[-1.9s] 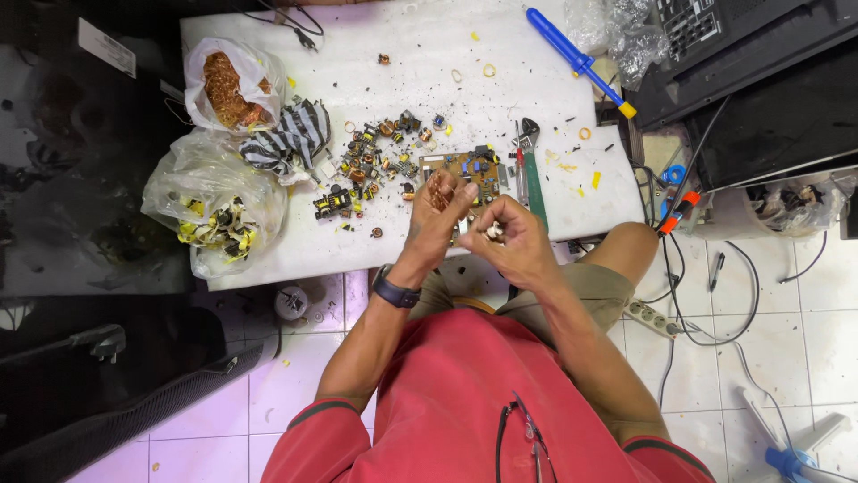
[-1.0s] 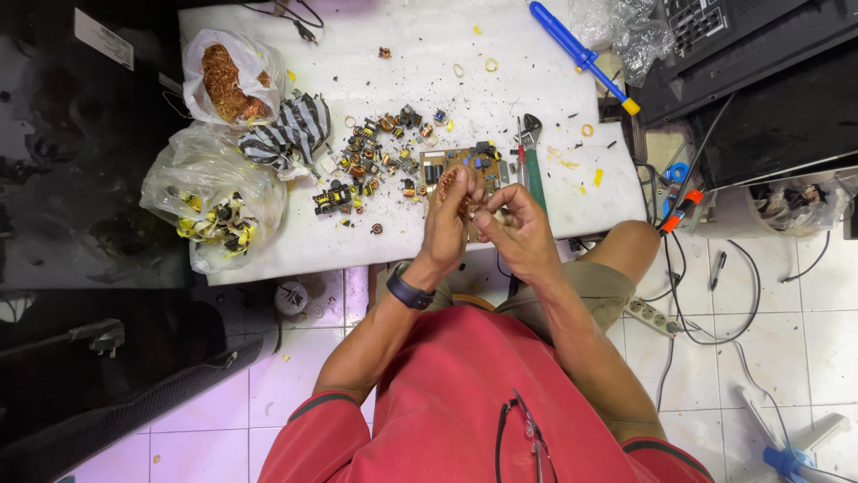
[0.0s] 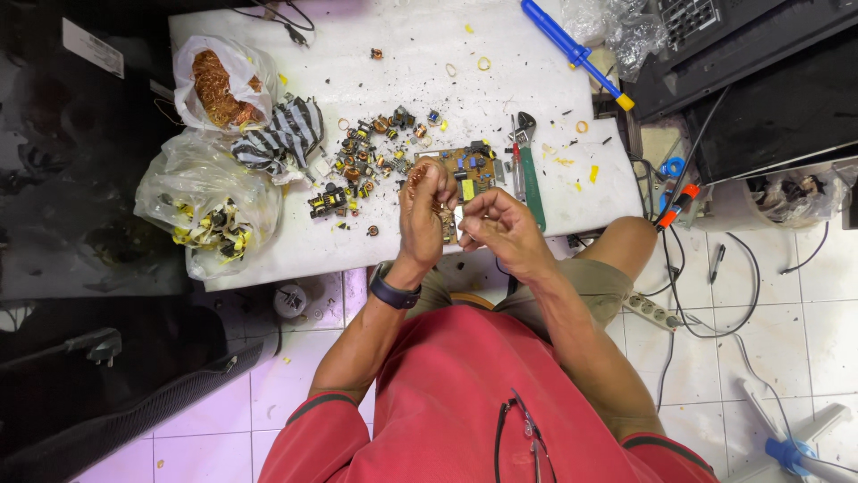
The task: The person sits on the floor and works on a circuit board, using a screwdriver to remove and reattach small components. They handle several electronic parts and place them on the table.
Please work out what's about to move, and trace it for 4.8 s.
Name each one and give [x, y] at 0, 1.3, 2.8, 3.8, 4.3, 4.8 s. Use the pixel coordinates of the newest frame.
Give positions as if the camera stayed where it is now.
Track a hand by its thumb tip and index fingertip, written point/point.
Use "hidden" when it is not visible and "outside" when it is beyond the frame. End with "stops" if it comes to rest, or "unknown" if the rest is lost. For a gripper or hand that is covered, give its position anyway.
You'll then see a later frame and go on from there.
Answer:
bundle of copper wire: [417, 178] [444, 233] [445, 223] [453, 196] [430, 192] [424, 197]
small white coil bobbin: [465, 240] [466, 263] [504, 236] [493, 228] [488, 215] [486, 222]
left hand: [432, 168]/[443, 189] [478, 232]/[443, 255] [455, 236]/[440, 237] [467, 189]/[480, 208] [437, 181]/[455, 196] [426, 183]/[449, 197]
right hand: [469, 222]/[467, 209] [465, 242]/[459, 240] [486, 246]/[482, 229] [470, 227]/[483, 196] [482, 219]/[483, 202] [483, 225]/[492, 197]

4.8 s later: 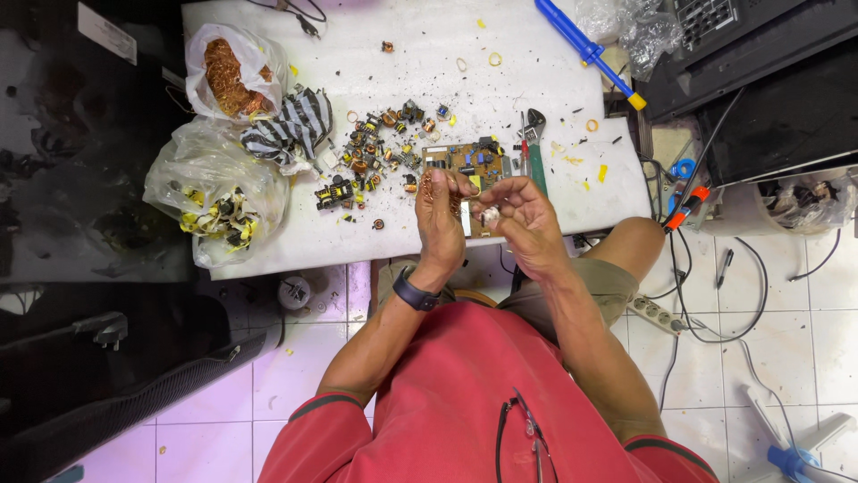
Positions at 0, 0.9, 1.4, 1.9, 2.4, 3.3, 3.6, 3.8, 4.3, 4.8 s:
bundle of copper wire: [429, 189] [427, 169] [394, 157] [415, 212] [377, 257] [293, 245] [252, 228] [239, 180] [210, 74] hidden
small white coil bobbin: [491, 216] [465, 209] [488, 216] [458, 201] [392, 235] [275, 230] hidden hidden hidden hidden
left hand: [431, 176]/[454, 190] [436, 158]/[454, 180] [404, 147]/[420, 162] [387, 189]/[422, 204] [339, 237]/[376, 244] [259, 227]/[279, 233] [202, 232]/[250, 204] [252, 186]/[263, 165] [228, 66]/[216, 71] [234, 77]/[234, 81]
right hand: [487, 219]/[497, 191] [471, 206]/[474, 201] [501, 201]/[485, 182] [463, 183]/[445, 179] [394, 225]/[380, 227] [367, 236]/[363, 209] [404, 235]/[407, 213] [422, 233]/[425, 213] [456, 237]/[466, 215] [444, 232]/[451, 210]

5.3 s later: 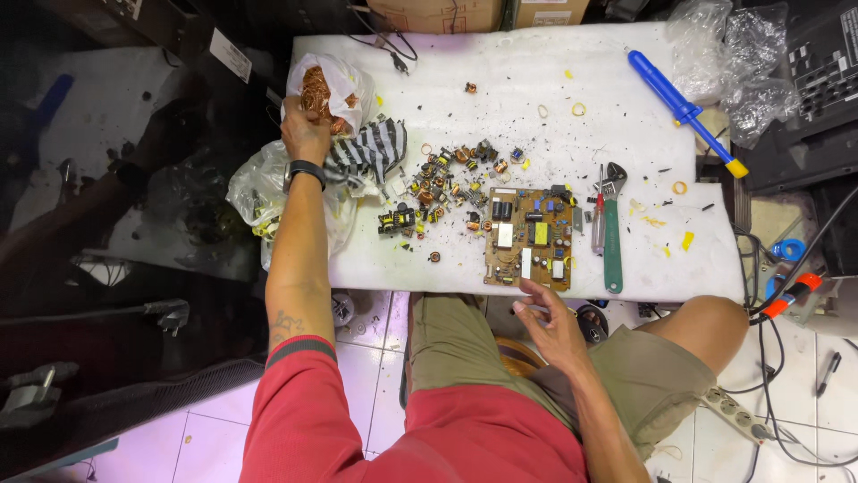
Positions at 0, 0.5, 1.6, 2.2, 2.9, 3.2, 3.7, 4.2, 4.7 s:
small round copper-wound inductor: [434, 256] [434, 256] [525, 277] [531, 277] [533, 277] [529, 277] [529, 277] [527, 271] [504, 258]
left hand: [322, 122]/[305, 104] [417, 199]/[415, 177] [538, 291]/[516, 250] [546, 288]/[534, 264] [541, 284]/[536, 261] [530, 282]/[529, 260] [527, 281]/[526, 261] [536, 280]/[527, 256] [509, 269]/[501, 249]
right hand: [515, 307]/[522, 281] [509, 312]/[517, 289] [542, 280]/[537, 274] [548, 280]/[540, 271] [550, 283]/[548, 267] [546, 286]/[544, 270] [551, 286]/[545, 271] [602, 247]/[628, 237] [597, 246]/[620, 239]

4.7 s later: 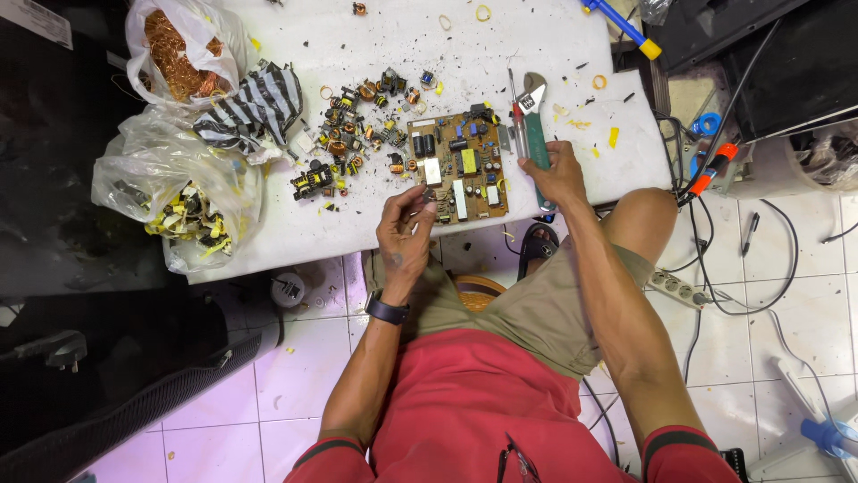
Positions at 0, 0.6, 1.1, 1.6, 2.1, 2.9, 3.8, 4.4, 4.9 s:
small round copper-wound inductor: [430, 196] [458, 170] [465, 161] [467, 158] [465, 160] [466, 159] [464, 157] [464, 170] [460, 206]
green-handled adjustable wrench: [536, 141] [474, 186] stops
screwdriver with red and clear handle: [517, 118] [517, 118] [517, 118] [507, 134] [494, 155] [489, 145] [480, 152] [486, 192] [481, 241]
left hand: [432, 206]/[419, 186] [462, 175]/[455, 162] [468, 165]/[461, 156] [472, 166]/[462, 152] [469, 166]/[458, 158] [470, 164]/[461, 161] [471, 164]/[462, 159] [465, 179]/[462, 159] [463, 213]/[458, 196]
right hand: [525, 162]/[547, 150] [468, 214]/[484, 197] [525, 150]/[540, 131] [524, 158]/[522, 139] [518, 167]/[517, 159] [504, 151]/[509, 158] [506, 166]/[490, 152] [501, 211]/[494, 189] [484, 260]/[480, 231]

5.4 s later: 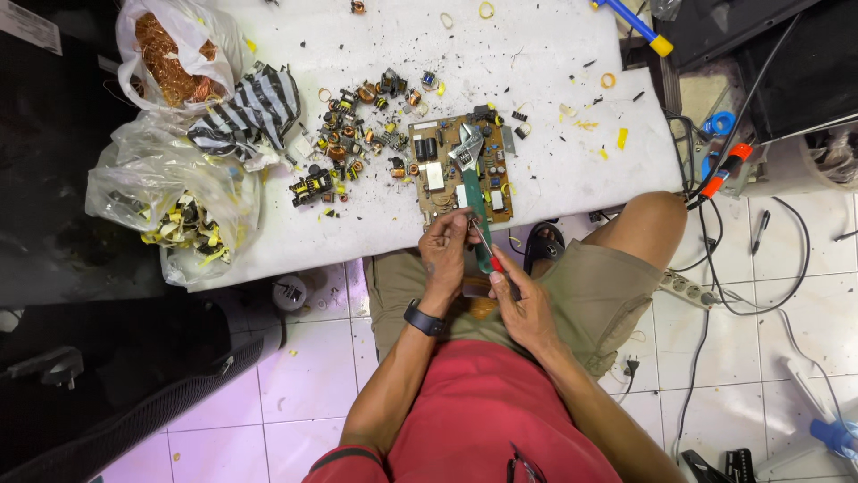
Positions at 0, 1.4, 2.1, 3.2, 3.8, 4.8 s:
small round copper-wound inductor: [469, 219] [470, 216] [473, 219] [478, 226] [484, 205] [478, 191]
screwdriver with red and clear handle: [497, 266] [500, 265] [503, 258] [506, 285] [522, 266] [515, 268]
left hand: [460, 216]/[467, 206] [475, 221]/[462, 204] [476, 221]/[471, 209] [476, 225]/[479, 214] [484, 203]/[486, 193] [467, 195]/[473, 169]
right hand: [495, 276]/[491, 249] [502, 275]/[493, 250] [502, 264]/[492, 237] [484, 239]/[472, 254] [493, 212]/[503, 246] [495, 218]/[481, 220]

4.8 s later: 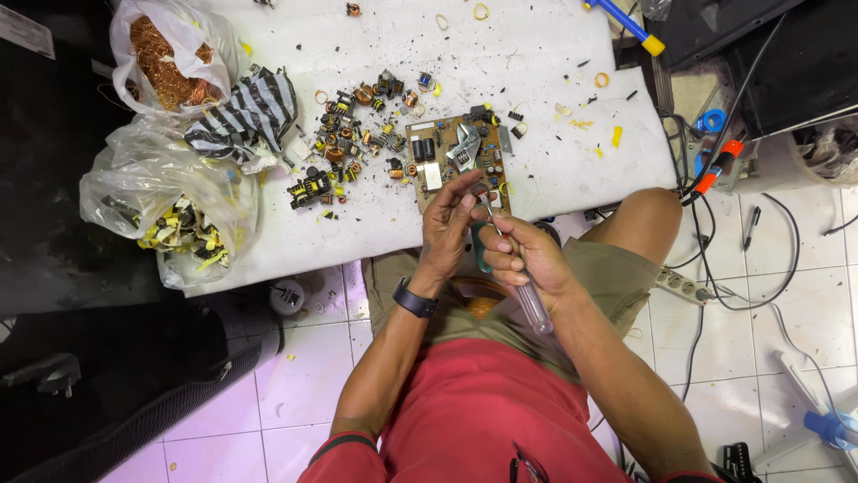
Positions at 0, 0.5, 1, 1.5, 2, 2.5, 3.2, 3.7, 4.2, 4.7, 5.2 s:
small round copper-wound inductor: [477, 190] [478, 195] [451, 180] [466, 196] [470, 198] [468, 201] [474, 205] [478, 209] [475, 217] [480, 217] [484, 224]
screwdriver with red and clear handle: [516, 266] [510, 268] [513, 270] [506, 264] [509, 264] [506, 269] [513, 271] [518, 272] [513, 278] [520, 288] hidden
left hand: [467, 194]/[472, 168] [472, 201]/[470, 182] [442, 182]/[446, 168] [458, 196]/[460, 179] [470, 208]/[457, 180] [459, 202]/[463, 184] [475, 216]/[471, 193] [476, 214]/[477, 197] [474, 226]/[464, 212] [486, 228]/[477, 217] [486, 227]/[484, 218]
right hand: [495, 216]/[482, 219] [490, 224]/[472, 227] [498, 229]/[479, 225] [489, 228]/[480, 190] [491, 228]/[479, 195] [489, 237]/[479, 200] [495, 233]/[484, 199] [493, 231]/[482, 204] [491, 242]/[481, 203] [497, 236]/[483, 215] [497, 224]/[496, 246]

